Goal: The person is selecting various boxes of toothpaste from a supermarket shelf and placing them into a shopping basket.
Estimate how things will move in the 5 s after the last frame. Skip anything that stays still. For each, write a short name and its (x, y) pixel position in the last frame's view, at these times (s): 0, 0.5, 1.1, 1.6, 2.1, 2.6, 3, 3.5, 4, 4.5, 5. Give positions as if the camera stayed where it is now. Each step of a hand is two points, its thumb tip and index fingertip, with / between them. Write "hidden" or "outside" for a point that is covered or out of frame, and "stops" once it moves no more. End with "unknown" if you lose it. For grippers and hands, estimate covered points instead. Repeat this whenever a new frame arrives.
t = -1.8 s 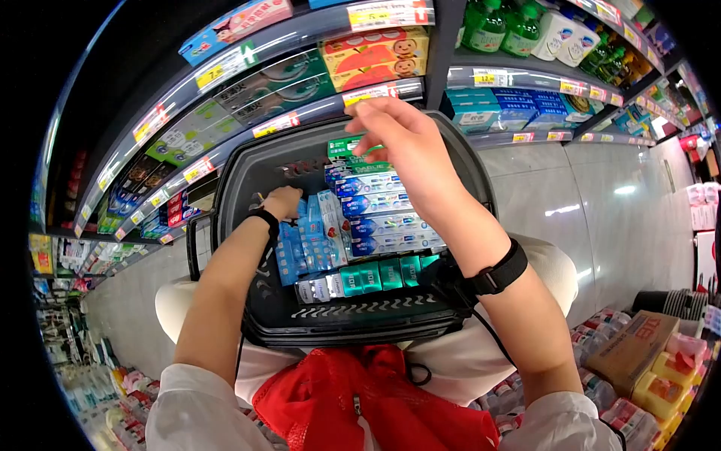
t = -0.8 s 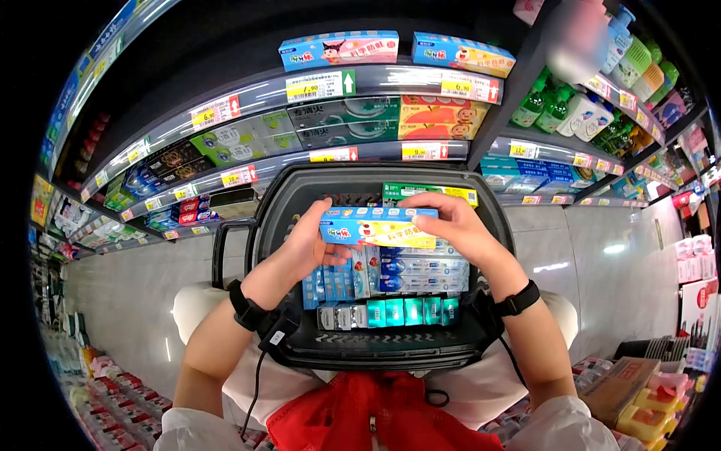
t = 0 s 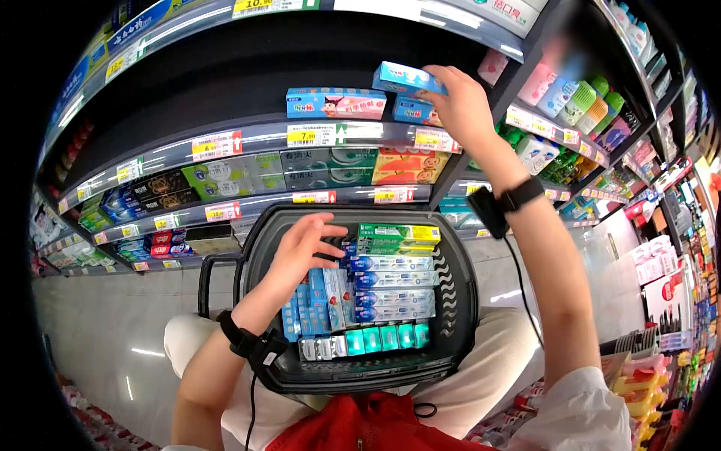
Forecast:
blue and yellow toothpaste box: (410, 80) (418, 91) (412, 93) (437, 98) stops
blue and yellow toothpaste box: hidden hidden hidden hidden (288, 292) (334, 238) (361, 238) (362, 240) (418, 107) (424, 76) (432, 88)
left hand: (321, 216)/(331, 214) (325, 221)/(350, 227) (325, 222)/(347, 227) (339, 241)/(340, 247) (323, 304)/(319, 279) (302, 219)/(304, 238) (312, 214)/(325, 229) (332, 249)/(333, 226) (391, 128)/(402, 99) (412, 67)/(423, 56) (428, 88)/(414, 77)
right hand: (429, 90)/(428, 69) (433, 92)/(422, 84) (417, 97)/(420, 86) (442, 208)/(438, 195) (463, 202)/(454, 203) (425, 230)/(419, 228) (407, 242)/(396, 242) (403, 249)/(400, 226) (434, 239)/(433, 204) (449, 235)/(448, 201) (450, 238)/(447, 210)

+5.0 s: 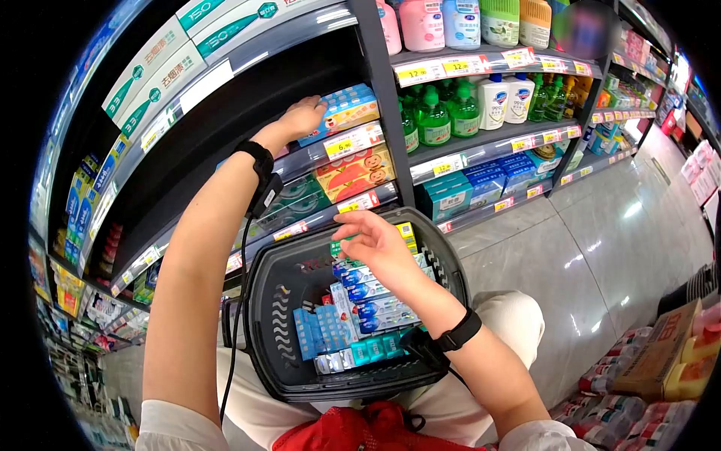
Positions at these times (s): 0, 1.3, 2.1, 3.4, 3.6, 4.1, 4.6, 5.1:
blue and yellow toothpaste box: (341, 94) hidden hidden (326, 99) stops
blue and yellow toothpaste box: hidden (309, 341) (313, 283) (298, 265) (288, 258) (308, 79) (344, 82) (309, 97)
left hand: (324, 99)/(316, 95) (309, 323)/(311, 319) (297, 270)/(313, 292) (298, 283)/(292, 257) (289, 271)/(284, 250) (286, 88)/(292, 70) (343, 111)/(330, 86) (300, 147)/(304, 99)
right hand: (343, 244)/(338, 216) (357, 221)/(349, 208) (341, 264)/(350, 253) (330, 270)/(323, 248) (330, 265)/(320, 234) (356, 224)/(360, 185) (357, 219)/(361, 183) (366, 225)/(367, 198)

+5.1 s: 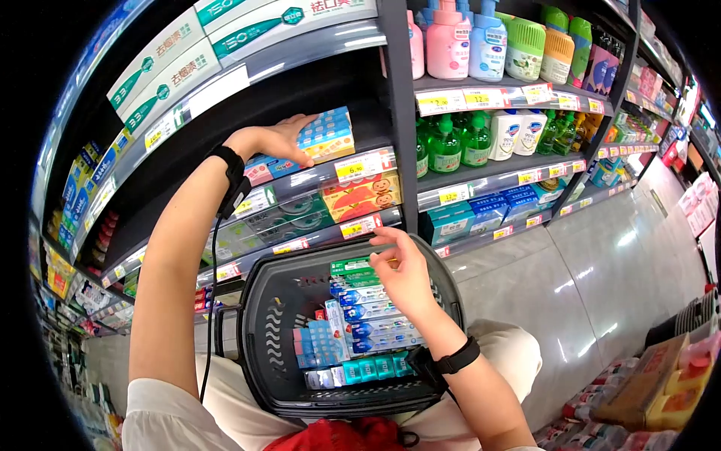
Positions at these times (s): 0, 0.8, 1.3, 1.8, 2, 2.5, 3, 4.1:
blue and yellow toothpaste box: (323, 130) (323, 130) (308, 138) (314, 136) (324, 133) (324, 140) (335, 137) (353, 128)
blue and yellow toothpaste box: (323, 122) (323, 122) (298, 130) (306, 128) (316, 125) hidden hidden (347, 119)
blue and yellow toothpaste box: (326, 114) (283, 125) (297, 123) (305, 121) (315, 117) hidden hidden (341, 112)
blue and yellow toothpaste box: (326, 147) (326, 147) (313, 156) (320, 154) (329, 151) (328, 154) (337, 152) (363, 143)
left hand: (311, 165)/(318, 113) (223, 127)/(229, 118) (247, 121)/(264, 132) (257, 120)/(273, 131) (265, 117)/(284, 127) (274, 111)/(298, 121) (286, 107)/(313, 118) (279, 110)/(297, 122)
right hand: (374, 256)/(378, 229) (338, 160)/(355, 135) (324, 83)/(339, 103) (332, 81)/(342, 103) (338, 82)/(351, 100) (290, 121)/(309, 107) (300, 120)/(321, 107) (348, 73)/(367, 89)

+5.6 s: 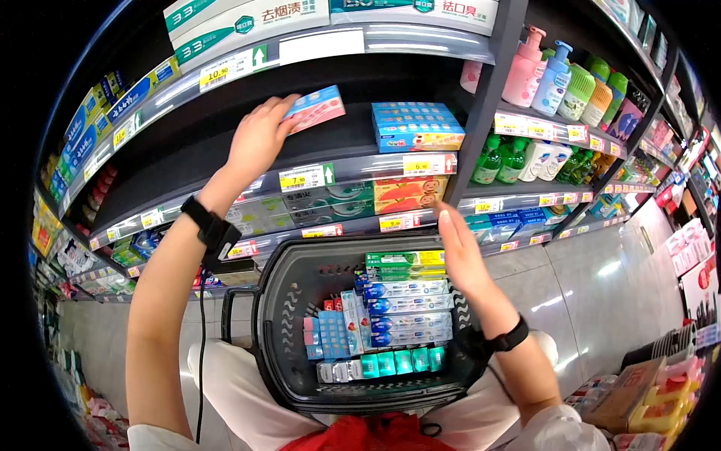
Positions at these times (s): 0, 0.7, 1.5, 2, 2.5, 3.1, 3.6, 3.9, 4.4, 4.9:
blue and pink toothpaste box: (306, 110) (342, 140) (334, 147) stops
blue and pink toothpaste box: hidden hidden (314, 338) (314, 338) (349, 290) (366, 288) (330, 285) (351, 267) (366, 263) (347, 264)
left hand: (294, 116)/(294, 94) (329, 141)/(340, 119) (315, 318)/(313, 316) (316, 314)/(316, 312) (314, 276)/(319, 293) (350, 307)/(355, 298) (349, 299)/(350, 285) (328, 272)/(328, 260) (326, 271)/(328, 260) (321, 279)/(317, 258)
right hand: (441, 213)/(436, 201) (456, 228)/(441, 226) (457, 225)/(442, 222) (455, 229)/(443, 227) (418, 261)/(418, 248) (389, 257)/(391, 251) (363, 304)/(365, 286) (389, 263)/(393, 254) (405, 250)/(406, 239) (392, 270)/(390, 241)

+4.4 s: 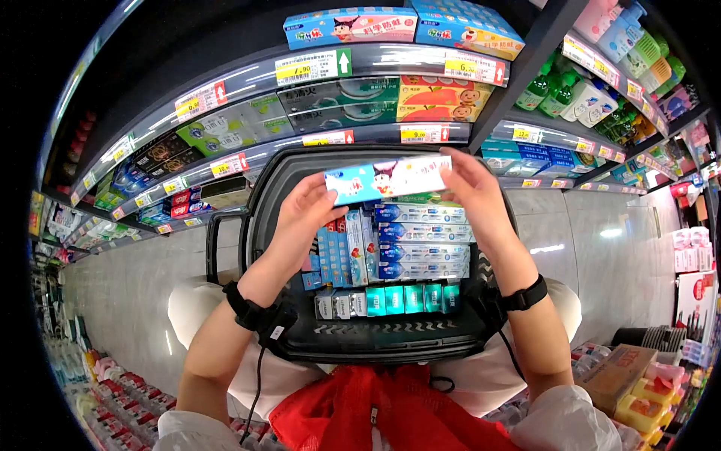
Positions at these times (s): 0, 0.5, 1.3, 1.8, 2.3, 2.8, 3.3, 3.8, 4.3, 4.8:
blue and pink toothpaste box: (388, 179) (363, 179) outside (368, 8) (373, 7) (352, 10) stops
blue and pink toothpaste box: hidden hidden hidden hidden hidden hidden (312, 267) (321, 255) (363, 214) (372, 176)
left hand: (333, 188)/(335, 173) (326, 199)/(322, 169) (302, 4)/outside (353, 7)/outside (362, 20)/outside (415, 200)/(411, 187) (314, 259)/(309, 254) (310, 263)/(309, 255) (325, 186)/(327, 207) (286, 147)/(335, 171)
right hand: (442, 167)/(441, 154) (423, 191)/(425, 153) (439, 179)/(436, 149) (425, 182)/(421, 154) (425, 181)/(420, 156) (485, 154)/(476, 135) (490, 152)/(486, 133) (492, 150)/(490, 132) (452, 159)/(451, 149) (425, 180)/(417, 174)

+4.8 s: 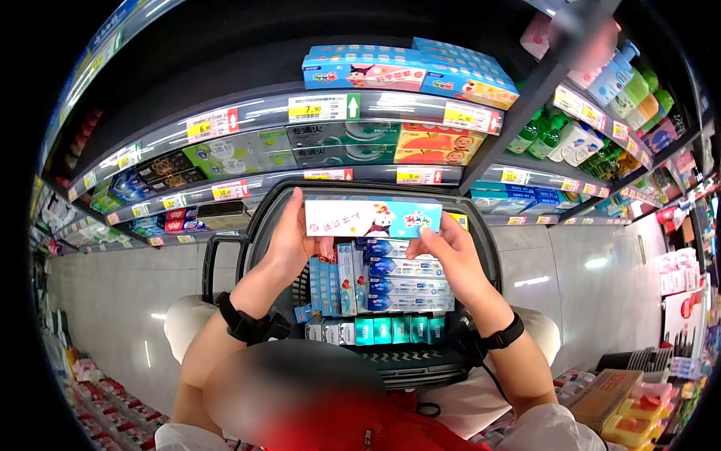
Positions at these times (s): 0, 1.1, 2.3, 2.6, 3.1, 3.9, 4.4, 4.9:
blue and pink toothpaste box: (373, 219) (351, 244) (380, 217) (377, 219) (378, 220) (345, 218) (327, 26) (337, 49)
left hand: (294, 184)/(338, 211) (360, 256)/(361, 241) (317, 217)/(322, 193) (310, 210)/(322, 195) (321, 218)/(327, 197) (305, 241)/(307, 214) (265, 206)/(261, 182) (273, 214)/(270, 190)
right hand: (421, 225)/(413, 219) (382, 251)/(382, 235) (436, 216)/(442, 195) (433, 217)/(439, 198) (434, 218)/(441, 197) (399, 218)/(391, 191) (355, 21)/(347, 5) (348, 43)/(356, 33)

